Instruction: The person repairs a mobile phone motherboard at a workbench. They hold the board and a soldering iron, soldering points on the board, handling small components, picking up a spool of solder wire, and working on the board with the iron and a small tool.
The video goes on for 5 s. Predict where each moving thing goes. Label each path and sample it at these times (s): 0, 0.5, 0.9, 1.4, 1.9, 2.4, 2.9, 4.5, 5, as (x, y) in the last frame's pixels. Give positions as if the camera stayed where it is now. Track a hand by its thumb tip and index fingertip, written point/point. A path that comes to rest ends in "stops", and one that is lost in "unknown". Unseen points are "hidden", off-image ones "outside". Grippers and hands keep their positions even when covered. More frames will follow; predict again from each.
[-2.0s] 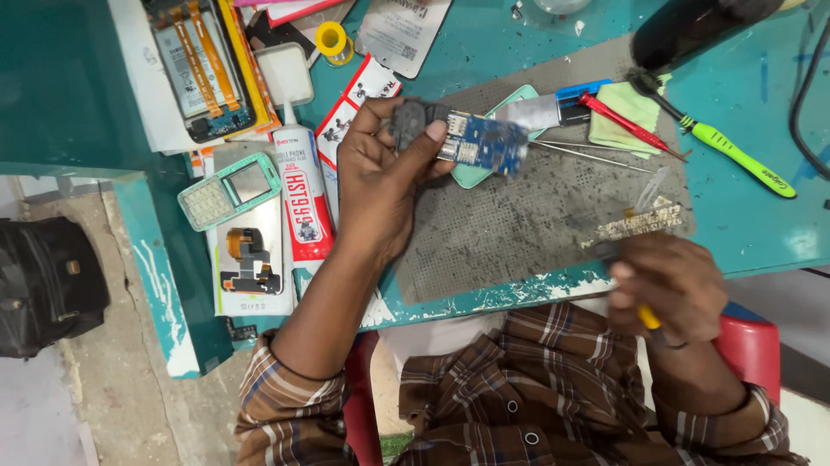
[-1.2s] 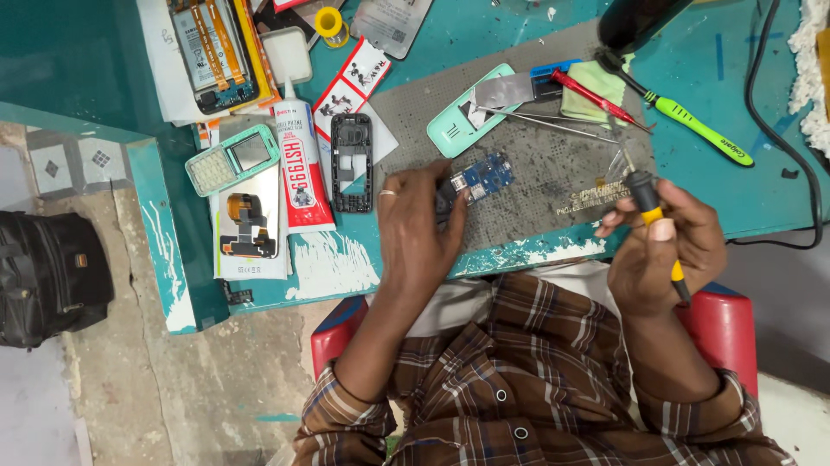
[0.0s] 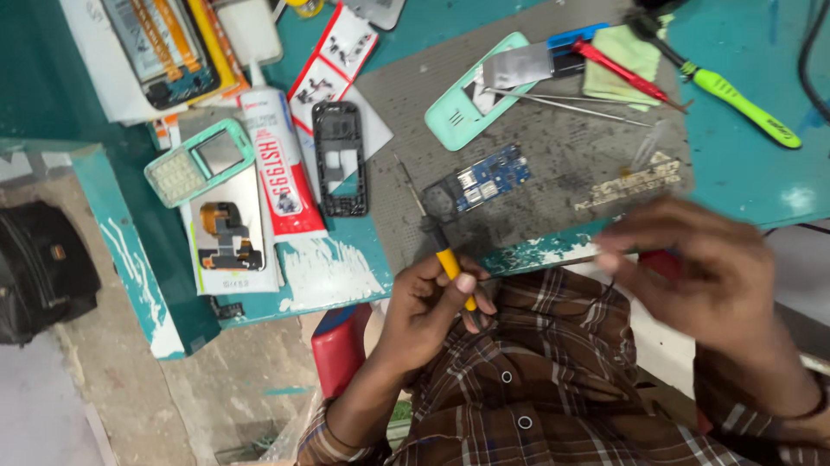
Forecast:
blue phone motherboard: (477, 183) (477, 183) (477, 183) (477, 183) (477, 183) (477, 183) (477, 183) (497, 172) (523, 150)
yellow-handled soldering iron: (444, 252) (452, 245) (446, 255) (441, 257) (441, 258) (451, 257) (458, 243) (673, 143) outside
left hand: (470, 275)/(483, 275) (476, 284)/(488, 257) (473, 282)/(484, 262) (467, 285)/(477, 265) (470, 287)/(480, 267) (479, 286)/(488, 264) (481, 274)/(491, 252) (525, 182)/(499, 155) outside
right hand: (598, 255)/(602, 238) (622, 173)/(633, 171) (796, 183)/(772, 175) (600, 236)/(624, 249) (663, 163)/(692, 160) (664, 157)/(686, 146) (658, 154)/(668, 155) (659, 195)/(667, 184) outside

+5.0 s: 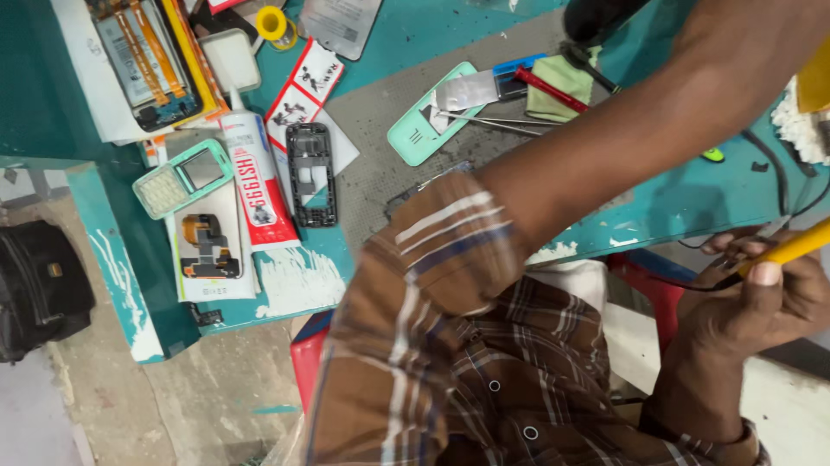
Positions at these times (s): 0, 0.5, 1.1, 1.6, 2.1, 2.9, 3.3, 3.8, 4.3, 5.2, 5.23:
yellow-handled soldering iron: (811, 239) outside (698, 294) (662, 256) (415, 254) (365, 238) (360, 231) (365, 235) (368, 239) (424, 224) (429, 227)
steel scalpel blade: hidden hidden hidden hidden hidden hidden hidden hidden (471, 113) (534, 195) (542, 194)
square tub of yellow flux: hidden hidden (348, 207) (397, 171) (384, 177) stops
right hand: (762, 266)/(745, 267) outside/(819, 277) (715, 306)/(682, 281) (627, 283)/(623, 281) (440, 282)/(447, 260) (434, 164)/(434, 151) (357, 156)/(356, 145) (362, 162)/(363, 151) (471, 111)/(481, 105) (540, 199)/(551, 191) (547, 200)/(557, 192)

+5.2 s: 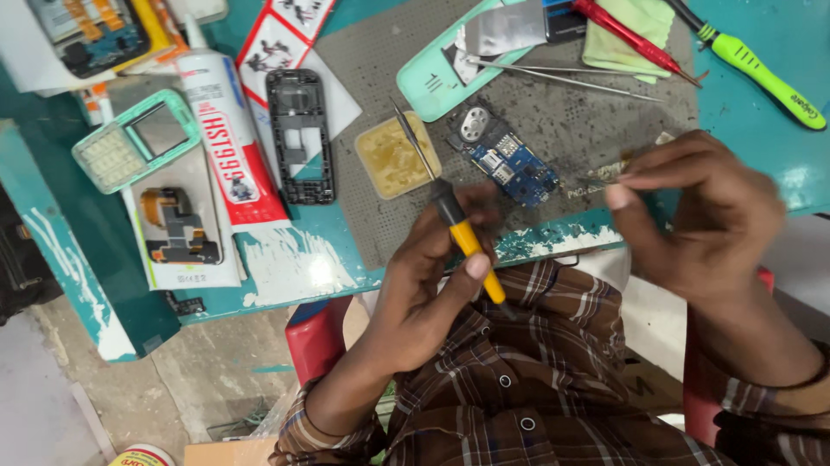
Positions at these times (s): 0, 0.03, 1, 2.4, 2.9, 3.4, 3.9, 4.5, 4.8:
yellow-handled soldering iron: (455, 220) (461, 223) (482, 208) (483, 217) (633, 276) (811, 230) (785, 143) (676, 203) (643, 199)
steel scalpel blade: (602, 184) (611, 183) (573, 194) (614, 136) stops
square tub of yellow flux: (397, 155) (397, 155) (397, 155) (397, 155) (397, 155) (397, 155) (344, 131) (347, 114) (347, 114)
black phone inner frame: (301, 136) (301, 136) (301, 136) (301, 136) (301, 136) (301, 136) (289, 134) (285, 115) (285, 115)
left hand: (483, 261)/(497, 242) (488, 268)/(503, 249) (498, 240)/(518, 247) (497, 253)/(516, 262) (657, 340)/(656, 327) (550, 252)/(528, 170) (451, 180)/(478, 84) (493, 173)/(491, 108) (492, 159)/(487, 97)
right hand: (607, 188)/(627, 180) (615, 190)/(635, 182) (599, 225)/(600, 210) (644, 170)/(645, 157) (544, 413)/(547, 371) (791, 305)/(765, 258) (811, 250)/(764, 215) (665, 209)/(673, 175) (630, 198)/(646, 171)

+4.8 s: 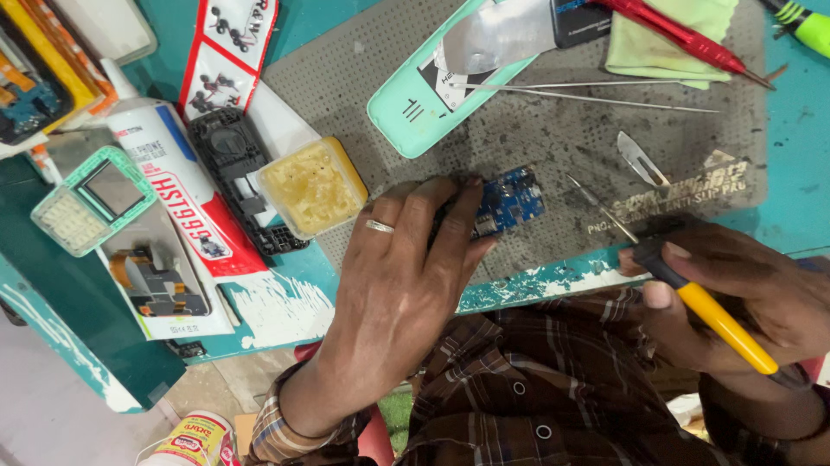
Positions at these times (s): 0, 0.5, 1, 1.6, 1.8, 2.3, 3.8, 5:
blue phone motherboard: (497, 207) (506, 205) (528, 222) (510, 251) (510, 251) (510, 251) (544, 207) (534, 174)
yellow-handled soldering iron: (676, 280) (711, 278) (753, 293) (759, 298) (762, 294) (766, 297) (804, 274) (802, 308)
left hand: (487, 247)/(475, 182) (493, 239)/(484, 175) (510, 280)/(557, 227) (495, 198)/(510, 178) (531, 185)/(566, 150) (495, 211)/(562, 163) (514, 267)/(475, 233) (469, 274)/(462, 258)
right hand: (660, 274)/(681, 247) (693, 275)/(694, 257) (731, 255)/(692, 266) (725, 251)/(682, 260) (737, 296)/(718, 275) (738, 301)/(709, 286) (797, 302)/(750, 269) (792, 314)/(784, 276)

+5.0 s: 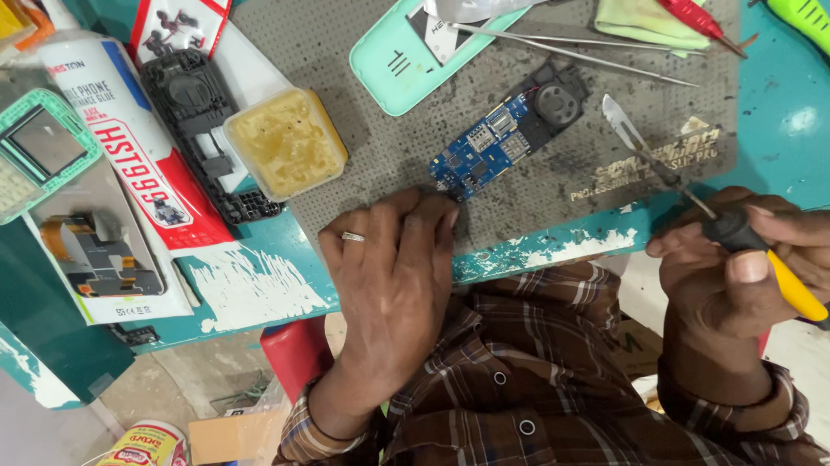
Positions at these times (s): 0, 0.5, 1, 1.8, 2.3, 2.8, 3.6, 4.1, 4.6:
yellow-handled soldering iron: (757, 249) (727, 255) (632, 281) (542, 273) (541, 277) (536, 277) (532, 277) (536, 282) (529, 279)
left hand: (448, 219)/(442, 200) (446, 222)/(437, 203) (444, 212)/(436, 193) (435, 189)/(422, 162) (436, 192)/(422, 164) (430, 198)/(422, 169) (425, 209)/(421, 175) (425, 216)/(417, 185) (420, 226)/(421, 188)
right hand: (749, 254)/(741, 221) (714, 259)/(738, 229) (601, 262)/(621, 249) (523, 283)/(532, 261) (522, 279)/(528, 261) (518, 281)/(526, 262) (513, 280)/(524, 262) (515, 286)/(528, 269) (510, 279)/(521, 264)

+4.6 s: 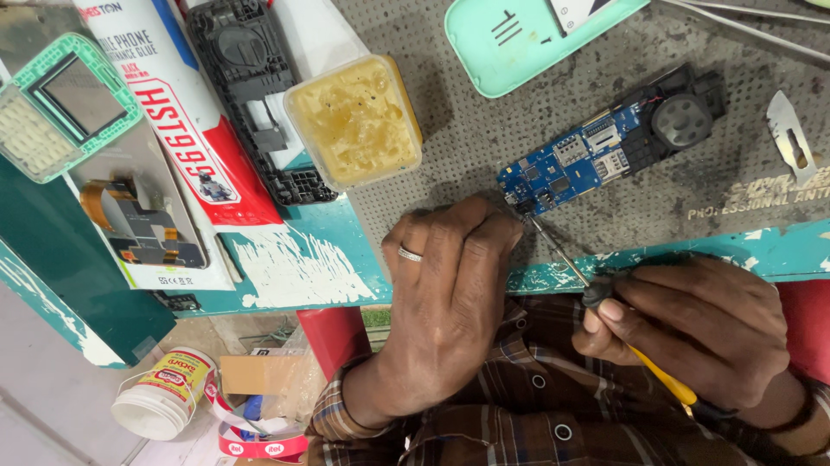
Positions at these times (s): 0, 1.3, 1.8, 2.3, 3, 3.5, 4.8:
yellow-handled soldering iron: (613, 320) (580, 313) (581, 314) (582, 314) (582, 317) (585, 315) (717, 409)
left hand: (498, 250)/(511, 214) (447, 242)/(427, 243) (457, 246)/(430, 249) (454, 248)/(432, 248) (457, 248)/(436, 245) (458, 249)/(438, 246) (582, 398)/(572, 434)
right hand: (588, 314)/(606, 302) (565, 314)/(578, 308) (564, 314)/(575, 306) (568, 315)/(574, 305) (565, 314)/(575, 309) (567, 314)/(575, 306) (595, 412)/(683, 406)

